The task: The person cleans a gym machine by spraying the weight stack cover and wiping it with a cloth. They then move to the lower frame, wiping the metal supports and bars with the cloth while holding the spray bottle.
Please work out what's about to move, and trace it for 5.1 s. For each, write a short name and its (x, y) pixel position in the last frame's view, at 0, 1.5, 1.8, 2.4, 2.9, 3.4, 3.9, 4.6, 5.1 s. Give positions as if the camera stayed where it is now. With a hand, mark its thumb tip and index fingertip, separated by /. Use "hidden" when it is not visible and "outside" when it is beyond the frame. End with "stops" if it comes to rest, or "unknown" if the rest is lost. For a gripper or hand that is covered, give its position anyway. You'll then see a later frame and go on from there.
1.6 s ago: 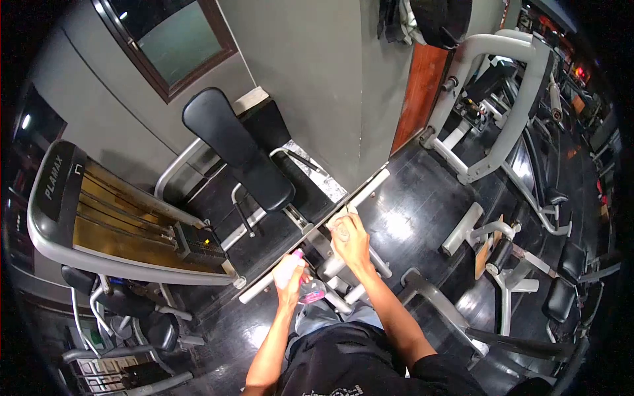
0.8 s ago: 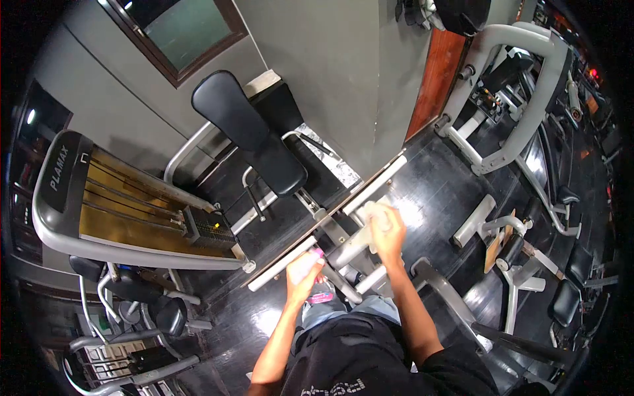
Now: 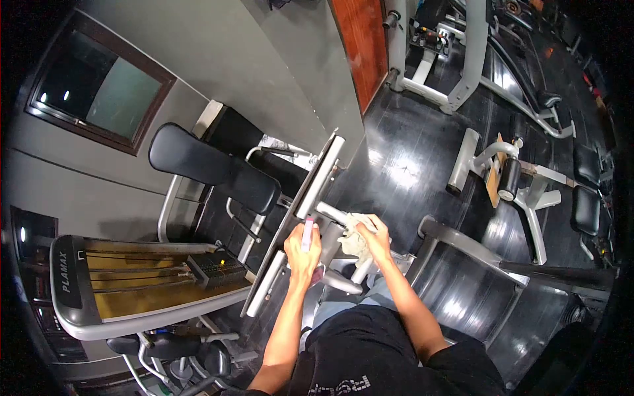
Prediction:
clear spray bottle with pink nozzle: (313, 265) (312, 253) (316, 243) (315, 238) (311, 257) (300, 282) (293, 290) (284, 298) (282, 295)
cream cleaning cloth: (355, 238) (328, 197) (347, 179) (347, 166) (350, 194) (329, 241) (306, 245) (303, 252) (300, 260)
left hand: (314, 225)/(310, 235) (311, 223)/(311, 230) (313, 214)/(314, 222) (313, 211)/(312, 219) (306, 221)/(308, 226) (293, 248)/(291, 260) (283, 261)/(284, 270) (274, 274)/(278, 279) (278, 277)/(279, 280)
right hand: (356, 221)/(357, 216) (334, 176)/(333, 179) (356, 154)/(357, 155) (352, 144)/(353, 147) (354, 179)/(354, 177) (330, 218)/(329, 217) (303, 226)/(304, 223) (299, 218)/(300, 219) (293, 233)/(293, 233)

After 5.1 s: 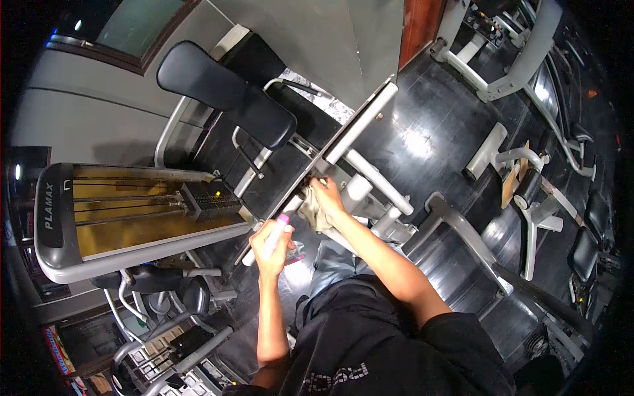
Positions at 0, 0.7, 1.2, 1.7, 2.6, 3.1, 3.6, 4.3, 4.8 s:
clear spray bottle with pink nozzle: (289, 247) (294, 231) (294, 232) (296, 235) (273, 287) (256, 318) (255, 328) stops
cream cleaning cloth: (312, 208) (315, 203) (314, 197) (314, 187) (305, 221) (300, 226) (297, 265) (265, 266) (260, 266)
left hand: (288, 226)/(289, 229) (301, 215)/(300, 219) (302, 215)/(301, 218) (302, 214)/(302, 219) (265, 263)/(270, 263) (243, 299)/(248, 299) (243, 310)/(247, 311) (234, 314)/(239, 312) (237, 311)/(240, 309)
right hand: (311, 176)/(310, 176) (316, 170)/(312, 169) (314, 172)/(309, 172) (315, 163)/(309, 165) (310, 199)/(314, 192) (303, 204)/(307, 198) (291, 243)/(290, 239) (270, 246)/(266, 242) (255, 251)/(253, 248)

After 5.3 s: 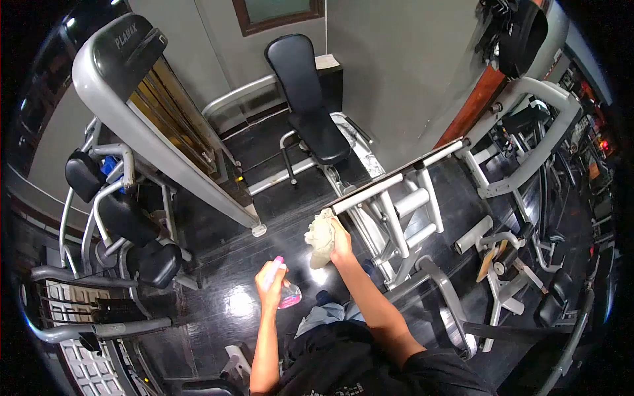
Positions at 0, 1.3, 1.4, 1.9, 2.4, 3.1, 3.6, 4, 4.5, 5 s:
clear spray bottle with pink nozzle: (286, 290) (369, 248) (370, 246) (374, 241) (367, 246) (364, 250) (357, 260) (346, 266) (346, 263) (355, 257)
cream cleaning cloth: (320, 238) (411, 236) (412, 233) (407, 216) (397, 210) (394, 211) (405, 213) (381, 206) (394, 221) (396, 219)
left hand: (283, 264)/(285, 266) (380, 212)/(377, 218) (381, 209)/(378, 216) (380, 205)/(378, 213) (372, 214)/(368, 220) (369, 219)/(367, 225) (360, 229)/(359, 236) (347, 236)/(348, 240) (350, 234)/(351, 237) (365, 229)/(364, 232)
right hand: (331, 215)/(322, 212) (410, 229)/(418, 224) (411, 228)/(419, 223) (405, 212)/(409, 205) (393, 214)/(396, 208) (392, 214)/(395, 205) (380, 205)/(373, 203) (380, 213)/(379, 212) (391, 228)/(387, 223) (394, 225)/(394, 215)

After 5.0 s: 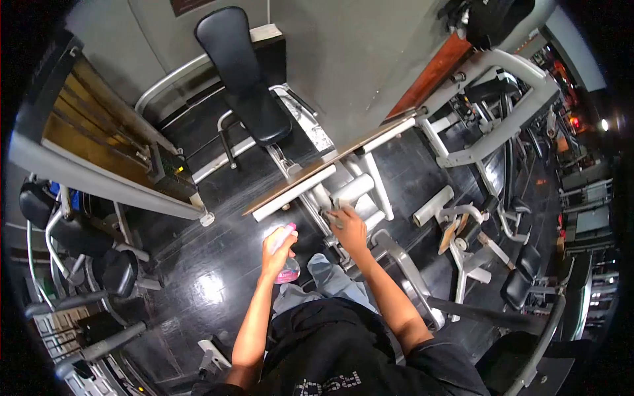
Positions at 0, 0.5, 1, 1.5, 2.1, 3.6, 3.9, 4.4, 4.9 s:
clear spray bottle with pink nozzle: (287, 264) (290, 263) (289, 266) (289, 277) (263, 297) (289, 291) (300, 278) (323, 250) (325, 235)
cream cleaning cloth: (334, 214) (334, 212) (347, 229) (352, 247) (338, 239) (360, 262) (333, 256) (344, 262) (363, 258)
left hand: (295, 233)/(295, 235) (300, 233)/(300, 236) (302, 235)/(301, 238) (302, 249)/(301, 251) (267, 268)/(269, 270) (305, 266)/(302, 270) (319, 253)/(315, 257) (345, 230)/(339, 231) (347, 208)/(342, 211)
right hand: (332, 220)/(332, 209) (331, 215)/(335, 205) (340, 232)/(345, 223) (345, 252)/(353, 241) (334, 242)/(333, 236) (362, 256)/(364, 253) (352, 245)/(343, 244) (355, 250)/(349, 249) (374, 245)/(368, 244)

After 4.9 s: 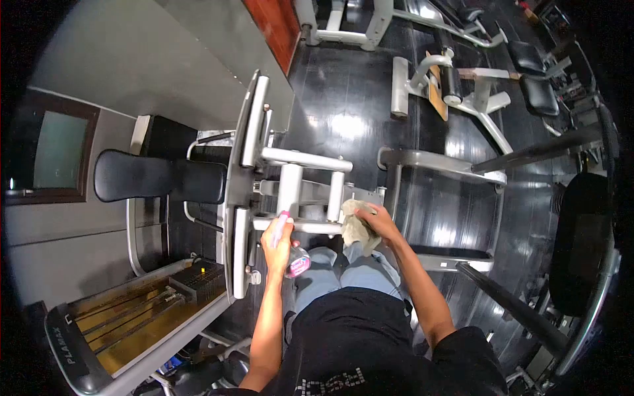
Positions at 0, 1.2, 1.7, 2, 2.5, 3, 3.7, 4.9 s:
clear spray bottle with pink nozzle: (296, 256) (281, 246) (282, 245) (281, 245) (281, 245) (283, 247) (287, 236) (289, 239)
cream cleaning cloth: (358, 228) (276, 174) (276, 178) (286, 206) (300, 208) (309, 192) (329, 190) (310, 199)
left hand: (290, 218)/(292, 221) (277, 218)/(279, 222) (276, 223)/(279, 224) (276, 223)/(279, 224) (274, 222)/(279, 226) (275, 215)/(280, 220) (289, 210)/(290, 217) (289, 208)/(291, 217)
right hand: (355, 210)/(353, 209) (280, 178)/(274, 173) (278, 182)/(273, 172) (296, 216)/(286, 208) (298, 212)/(300, 201) (304, 193)/(312, 180) (322, 186)/(330, 181) (309, 181)/(303, 180)

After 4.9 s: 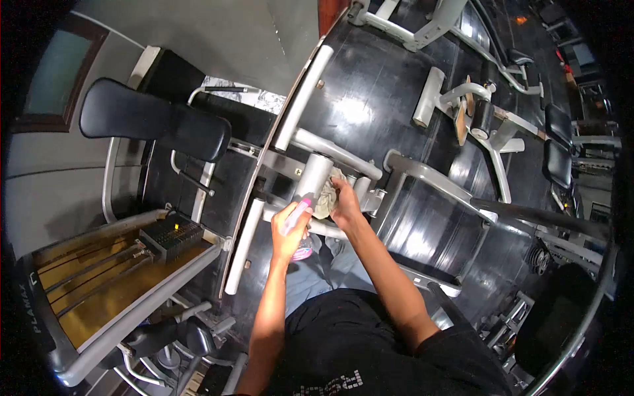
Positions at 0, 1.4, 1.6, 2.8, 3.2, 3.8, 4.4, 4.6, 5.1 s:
clear spray bottle with pink nozzle: (301, 241) (323, 226) (323, 224) (323, 229) (323, 230) (324, 226) (332, 195) stops
cream cleaning cloth: (328, 196) (319, 151) (299, 148) (368, 169) (388, 179) (381, 164) (316, 128) (336, 141) (329, 133)
left hand: (310, 207)/(308, 216) (311, 177)/(314, 173) (309, 178)/(313, 175) (312, 185)/(314, 179) (310, 184)/(316, 186) (312, 180)/(317, 184) (315, 158)/(319, 159) (314, 158)/(320, 162) (311, 166)/(316, 173)
right hand: (332, 177)/(325, 173) (322, 160)/(315, 152) (300, 153)/(295, 147) (346, 171)/(342, 167) (350, 171)/(352, 169) (380, 165)/(379, 155) (311, 127)/(311, 124) (329, 138)/(329, 130) (327, 134)/(330, 130)

